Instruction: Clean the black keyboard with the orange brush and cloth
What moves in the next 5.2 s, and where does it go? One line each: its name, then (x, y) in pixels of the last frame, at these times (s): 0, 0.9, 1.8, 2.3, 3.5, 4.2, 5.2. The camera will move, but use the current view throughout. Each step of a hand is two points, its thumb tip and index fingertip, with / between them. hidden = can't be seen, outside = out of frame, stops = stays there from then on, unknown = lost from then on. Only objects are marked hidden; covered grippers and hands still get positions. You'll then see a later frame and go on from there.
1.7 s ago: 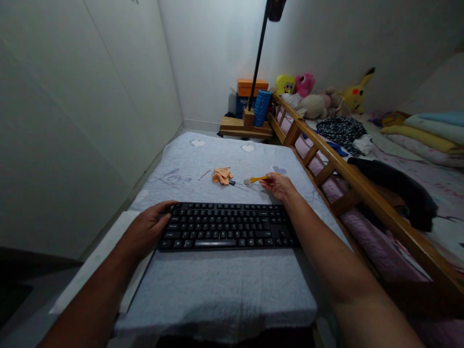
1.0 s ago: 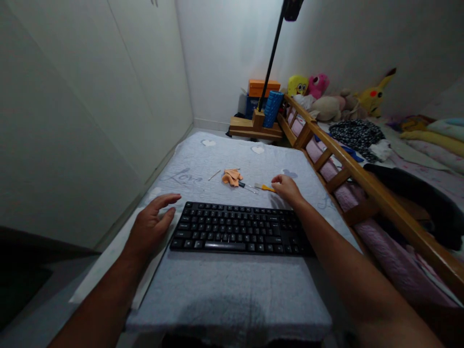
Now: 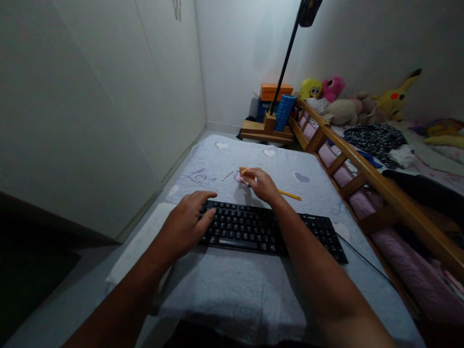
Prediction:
small orange cloth: (247, 185) (263, 209) (253, 212) (260, 210) (262, 217) (258, 211) (251, 213)
left hand: (214, 208)/(217, 197) (260, 207)/(258, 206) (251, 206)/(245, 191) (256, 211)/(256, 205) (254, 214)/(260, 211) (231, 209)/(237, 202) (201, 201)/(205, 198)

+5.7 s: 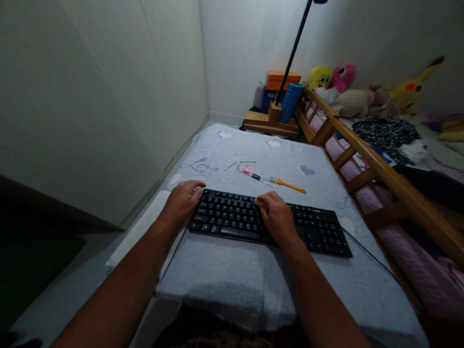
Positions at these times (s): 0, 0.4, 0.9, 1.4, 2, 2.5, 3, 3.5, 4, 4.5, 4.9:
small orange cloth: (258, 202) (251, 210) (272, 201) (268, 202) (270, 203) (280, 203) (274, 207) (277, 202) (278, 218) (277, 205) (280, 209)
right hand: (259, 202)/(254, 205) (252, 211)/(248, 214) (277, 204)/(268, 201) (272, 203)/(266, 204) (276, 205)/(267, 205) (285, 204)/(276, 204) (280, 210)/(271, 210) (280, 204)/(272, 203) (282, 218)/(274, 220) (280, 207)/(272, 207) (284, 212)/(275, 210)

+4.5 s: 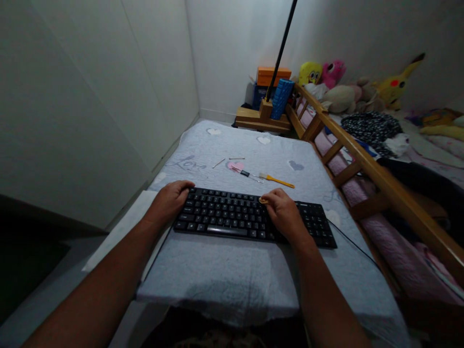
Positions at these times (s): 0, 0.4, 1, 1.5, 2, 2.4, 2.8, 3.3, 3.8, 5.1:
small orange cloth: (264, 201) (267, 204) (264, 207) (272, 197) (269, 206) (270, 211) (262, 201) (264, 216) (264, 215) (268, 208)
right hand: (267, 202)/(260, 202) (271, 208)/(262, 206) (270, 212)/(261, 210) (275, 200)/(268, 197) (274, 209)/(266, 208) (273, 212)/(266, 211) (265, 203)/(258, 203) (267, 216)/(259, 218) (266, 216)/(259, 217) (269, 210)/(263, 211)

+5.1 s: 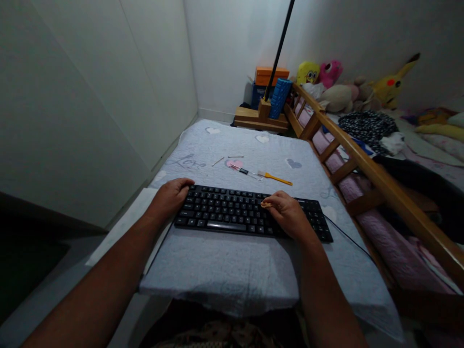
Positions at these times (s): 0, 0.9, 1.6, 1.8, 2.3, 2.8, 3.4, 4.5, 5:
small orange cloth: (266, 204) (265, 229) (264, 224) (265, 229) (261, 192) (259, 199) (258, 212) (253, 201) (254, 199)
right hand: (267, 206)/(261, 207) (267, 228)/(261, 234) (265, 223)/(260, 229) (266, 227)/(261, 233) (264, 194)/(258, 193) (259, 199)/(254, 201) (260, 214)/(254, 218) (255, 203)/(249, 205) (255, 201)/(250, 202)

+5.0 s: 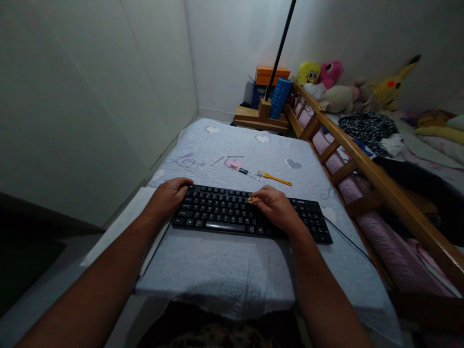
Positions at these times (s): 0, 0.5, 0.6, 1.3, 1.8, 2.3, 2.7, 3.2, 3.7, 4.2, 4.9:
small orange cloth: (253, 199) (252, 197) (252, 200) (252, 216) (255, 198) (252, 208) (251, 219) (250, 221) (256, 204) (254, 215) (253, 207)
right hand: (254, 201)/(249, 202) (252, 199)/(247, 200) (253, 201)/(247, 203) (253, 217)/(248, 221) (254, 200)/(249, 200) (253, 209)/(248, 212) (253, 219)/(247, 223) (252, 222)/(247, 224) (256, 205)/(251, 206) (255, 218)/(251, 221) (254, 209)/(249, 210)

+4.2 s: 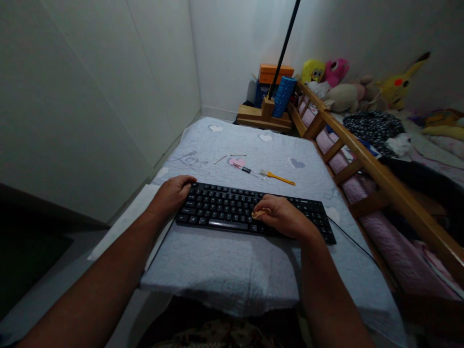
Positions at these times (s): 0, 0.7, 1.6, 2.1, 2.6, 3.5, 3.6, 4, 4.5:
small orange cloth: (257, 214) (256, 205) (256, 202) (253, 212) (256, 191) (254, 199) stops
right hand: (258, 216)/(254, 219) (257, 208)/(252, 208) (255, 203)/(251, 205) (254, 214)/(250, 216) (256, 192)/(252, 192) (254, 199)/(250, 201) (254, 199)/(250, 201) (254, 199)/(250, 202) (254, 203)/(249, 205)

